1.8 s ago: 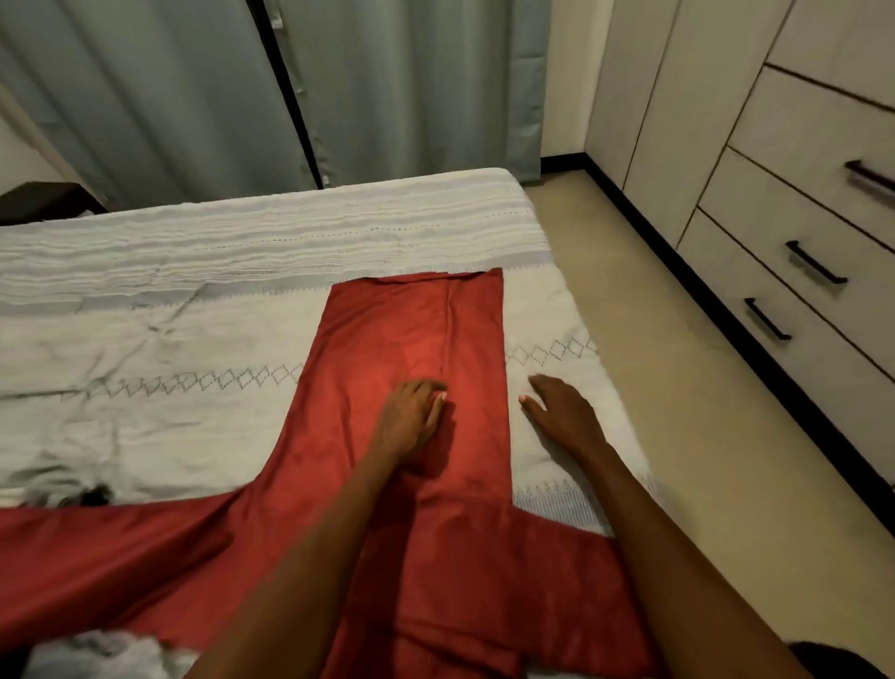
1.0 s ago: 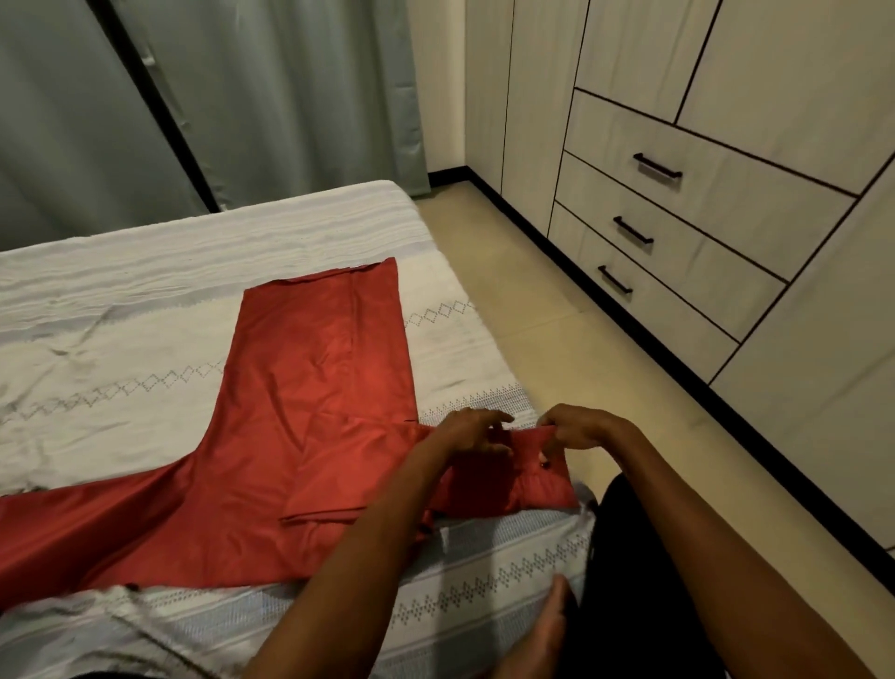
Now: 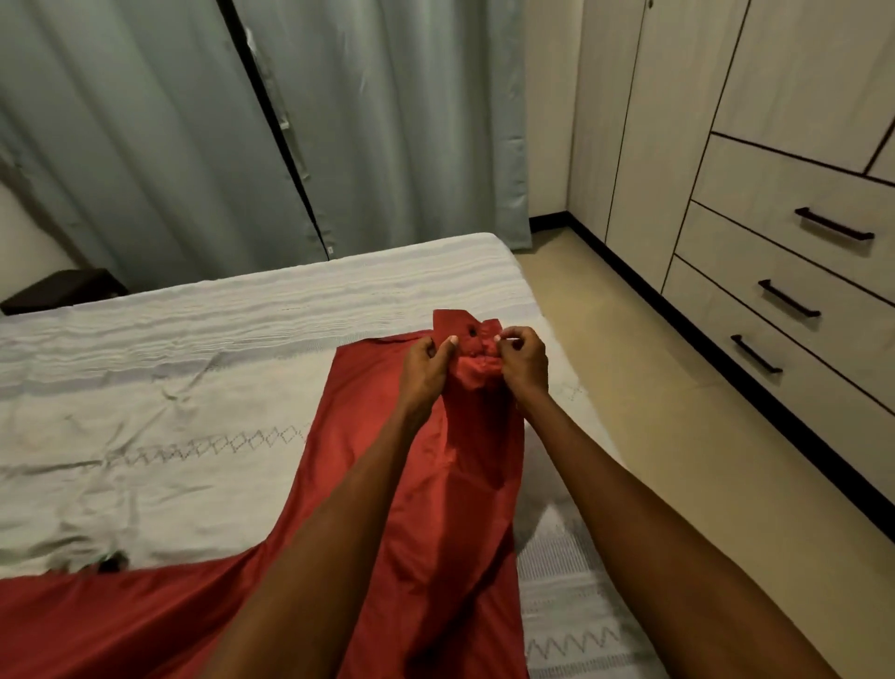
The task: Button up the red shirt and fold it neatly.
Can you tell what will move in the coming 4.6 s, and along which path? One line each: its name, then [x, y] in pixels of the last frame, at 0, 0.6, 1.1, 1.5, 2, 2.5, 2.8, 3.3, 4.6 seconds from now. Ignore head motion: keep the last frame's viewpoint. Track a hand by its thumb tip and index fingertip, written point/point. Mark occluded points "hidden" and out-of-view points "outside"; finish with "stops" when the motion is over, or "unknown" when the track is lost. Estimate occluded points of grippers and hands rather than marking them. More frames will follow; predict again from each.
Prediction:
red button-up shirt: [436, 511] [441, 459] [424, 472] [348, 547] [348, 547] [351, 548] [348, 556] [409, 546] [409, 543]
left hand: [455, 335]/[449, 359] [437, 350]/[435, 343] [426, 375]/[430, 379] [298, 485]/[310, 479] outside outside outside [250, 639]/[242, 616] [126, 625]/[117, 629]
right hand: [499, 340]/[497, 336] [480, 348]/[469, 337] [466, 373]/[461, 374] [387, 503]/[390, 508] [129, 583]/[129, 566] [20, 580]/[29, 591] [57, 534]/[35, 538] [321, 533]/[313, 526] [357, 530]/[360, 510]

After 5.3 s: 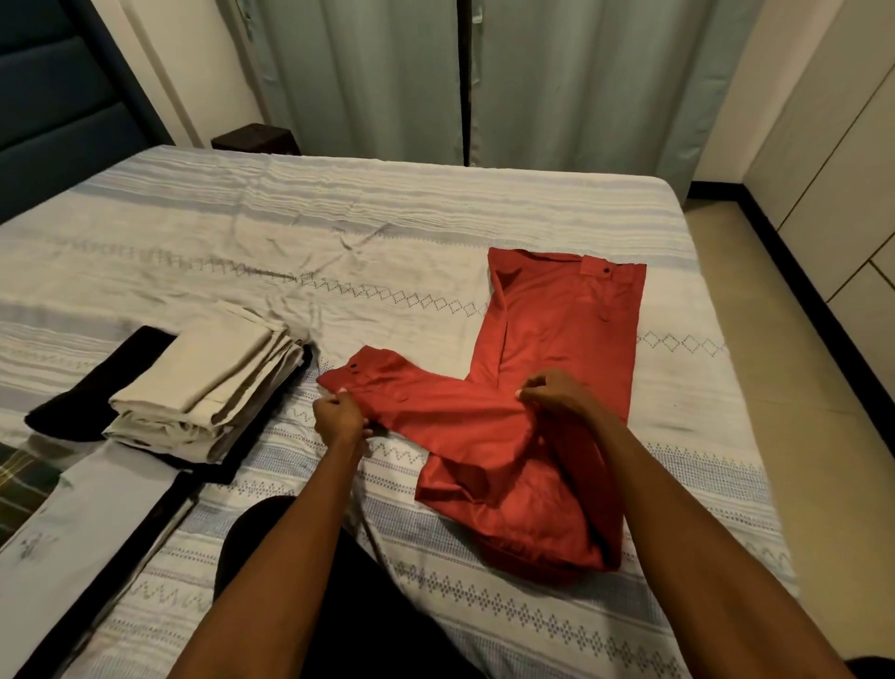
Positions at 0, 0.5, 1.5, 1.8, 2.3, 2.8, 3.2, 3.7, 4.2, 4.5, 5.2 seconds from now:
red button-up shirt: [538, 413] [528, 419] [527, 417] [551, 403] [537, 407] [540, 410] [548, 423] [555, 430] [562, 429] [561, 425] [527, 430]
left hand: [342, 390]/[349, 403] [364, 417]/[363, 407] [501, 492]/[513, 530] [475, 492]/[448, 450] [440, 505]/[418, 481] [420, 500]/[413, 493] [448, 510]/[438, 491] [447, 545]/[461, 522] [496, 499]/[497, 463] [496, 489]/[502, 492] [446, 386]/[445, 389]
right hand: [520, 398]/[522, 404] [535, 407]/[529, 399] [539, 423]/[531, 422] [493, 449]/[489, 420] [521, 441]/[545, 456] [504, 434]/[515, 460] [567, 437]/[560, 451] [605, 476]/[600, 488] [577, 490]/[591, 457] [557, 494]/[561, 477] [537, 409]/[530, 399]

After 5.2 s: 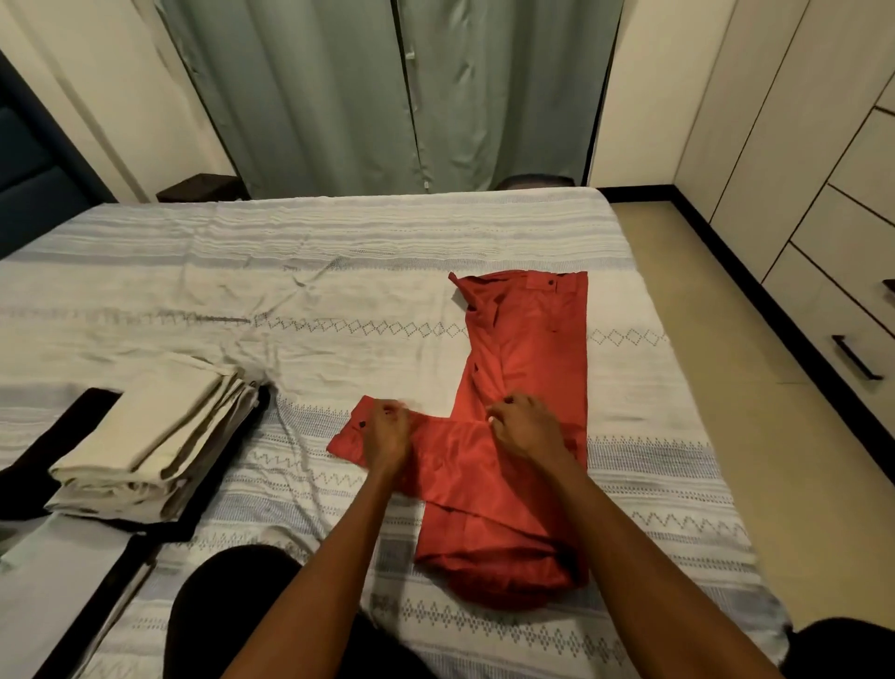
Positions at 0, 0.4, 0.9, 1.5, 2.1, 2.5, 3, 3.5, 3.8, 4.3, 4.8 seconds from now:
red button-up shirt: [489, 441] [503, 418] [508, 395] [513, 385] [516, 388] [516, 392] [503, 413] [503, 413] [491, 409] [512, 407] [500, 416]
left hand: [402, 408]/[402, 411] [440, 336]/[450, 335] [456, 288]/[453, 271] [484, 256]/[475, 251] [487, 269]/[473, 263] [490, 301]/[487, 296] [477, 369]/[478, 366] [417, 433]/[415, 413] [364, 460]/[342, 452] [369, 435]/[365, 445] [400, 375]/[400, 370]
right hand: [493, 418]/[487, 410] [482, 343]/[481, 332] [479, 286]/[478, 289] [510, 273]/[515, 264] [520, 287]/[515, 284] [510, 312]/[514, 305] [516, 367]/[513, 362] [497, 432]/[494, 417] [488, 433]/[492, 410] [448, 449]/[432, 447] [425, 364]/[428, 370]

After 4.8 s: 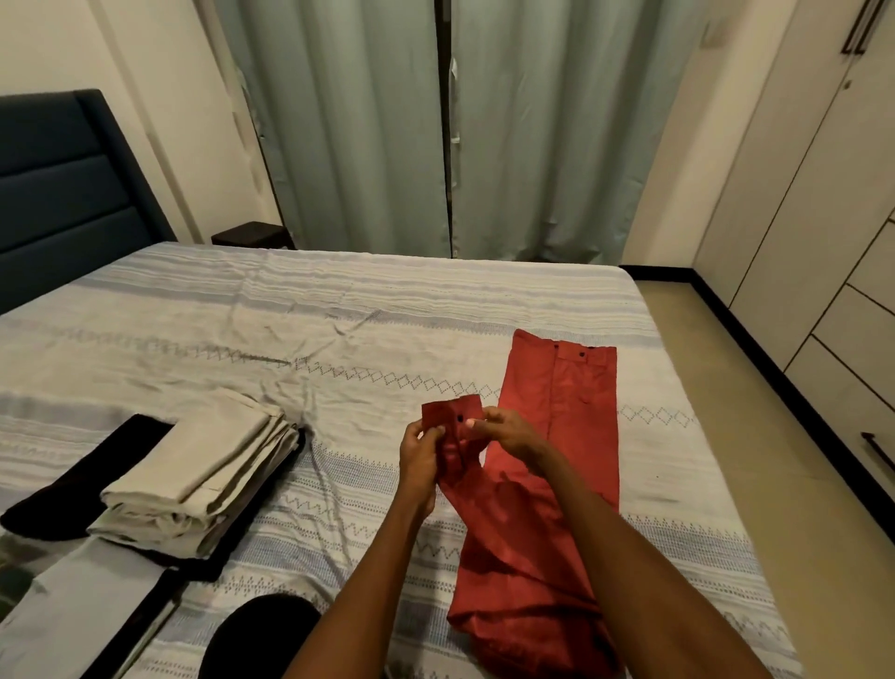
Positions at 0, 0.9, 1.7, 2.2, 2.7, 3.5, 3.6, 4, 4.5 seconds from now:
red button-up shirt: [531, 483] [548, 453] [544, 455] [544, 480] [544, 480] [544, 480] [544, 480] [554, 488] [566, 508]
left hand: [444, 432]/[442, 427] [512, 322]/[520, 320] [530, 367]/[528, 355] [526, 450]/[518, 438] [514, 545]/[502, 518] [475, 645]/[469, 556] [480, 632]/[480, 557] [493, 622]/[501, 594] [519, 529]/[520, 536]
right hand: [468, 424]/[468, 429] [561, 336]/[551, 322] [557, 369]/[553, 359] [535, 444]/[534, 435] [528, 533]/[520, 509] [618, 672]/[621, 600] [611, 672]/[609, 604] [655, 656]/[627, 615] [666, 555]/[659, 537]

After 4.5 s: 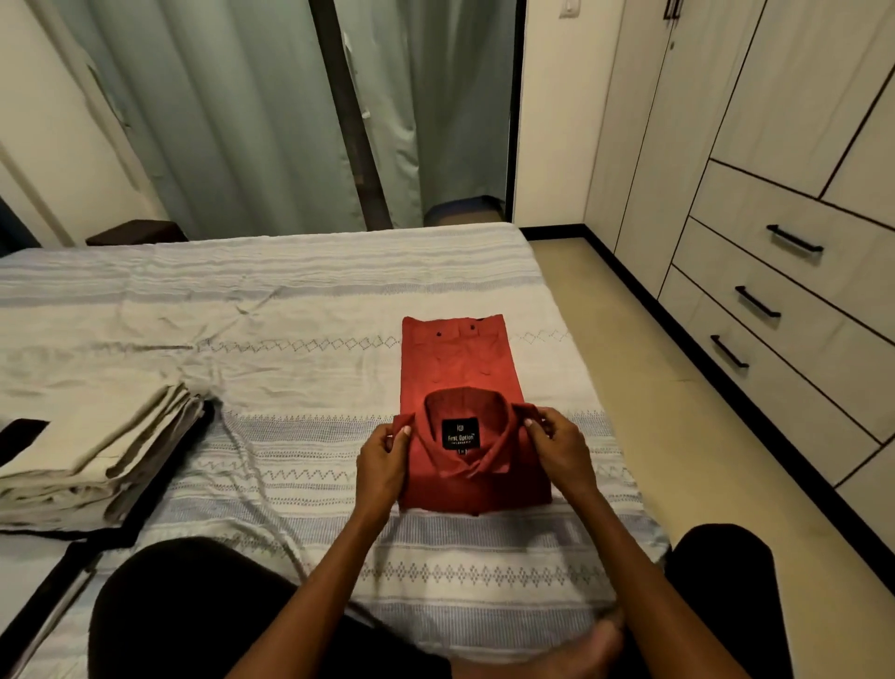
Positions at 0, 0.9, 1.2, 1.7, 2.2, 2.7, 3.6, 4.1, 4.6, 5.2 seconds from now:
red button-up shirt: [464, 420] [460, 396] [460, 396] [458, 372] [462, 389] [470, 449] stops
left hand: [407, 426]/[410, 433] [407, 309]/[405, 316] [409, 311]/[401, 317] [416, 373]/[407, 389] [406, 442]/[407, 458] [408, 485]/[388, 478] [452, 427]/[436, 403] [432, 413]/[411, 397] [449, 478]/[433, 445] [406, 449]/[397, 469]
right hand: [527, 424]/[522, 413] [490, 308]/[490, 311] [490, 313]/[499, 315] [502, 366]/[527, 369] [527, 446]/[526, 455] [535, 478]/[557, 489] [474, 417]/[495, 399] [500, 409]/[528, 395] [491, 480]/[509, 450] [531, 444]/[546, 443]

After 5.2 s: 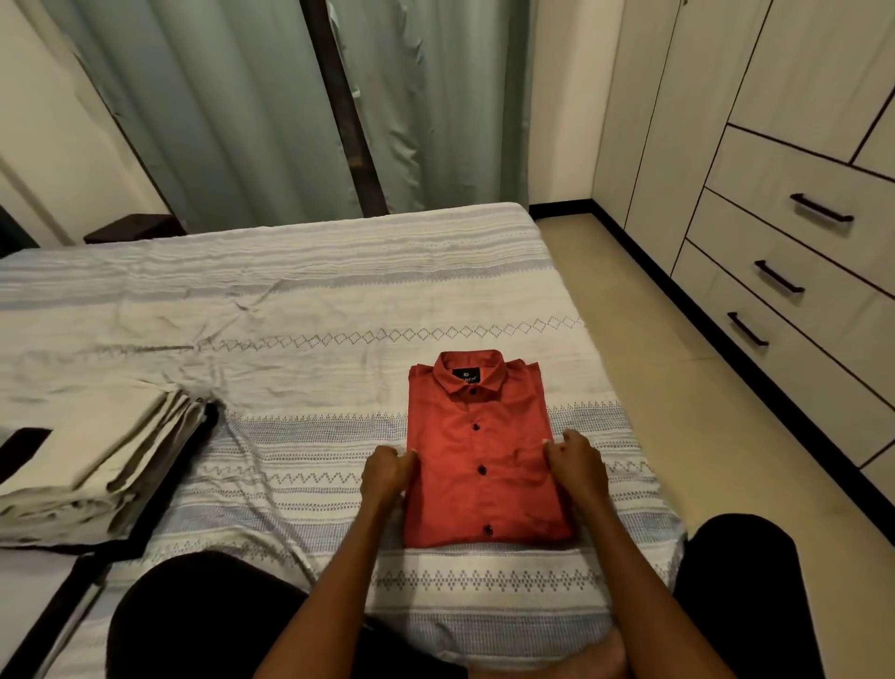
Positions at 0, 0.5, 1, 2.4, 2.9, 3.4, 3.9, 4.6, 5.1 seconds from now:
red button-up shirt: [480, 451] [481, 453] [468, 368] [472, 436] [442, 438] [61, 506] outside outside outside
left hand: [415, 452]/[406, 472] [419, 440]/[409, 450] [398, 344]/[400, 352] [419, 428]/[382, 418] [388, 430]/[388, 432] outside outside outside [249, 419]/[233, 391]
right hand: [545, 442]/[560, 440] [537, 439]/[548, 445] [530, 323]/[533, 340] [523, 430]/[553, 413] [489, 422]/[490, 413] [153, 451]/[119, 441] outside outside [301, 402]/[305, 389]

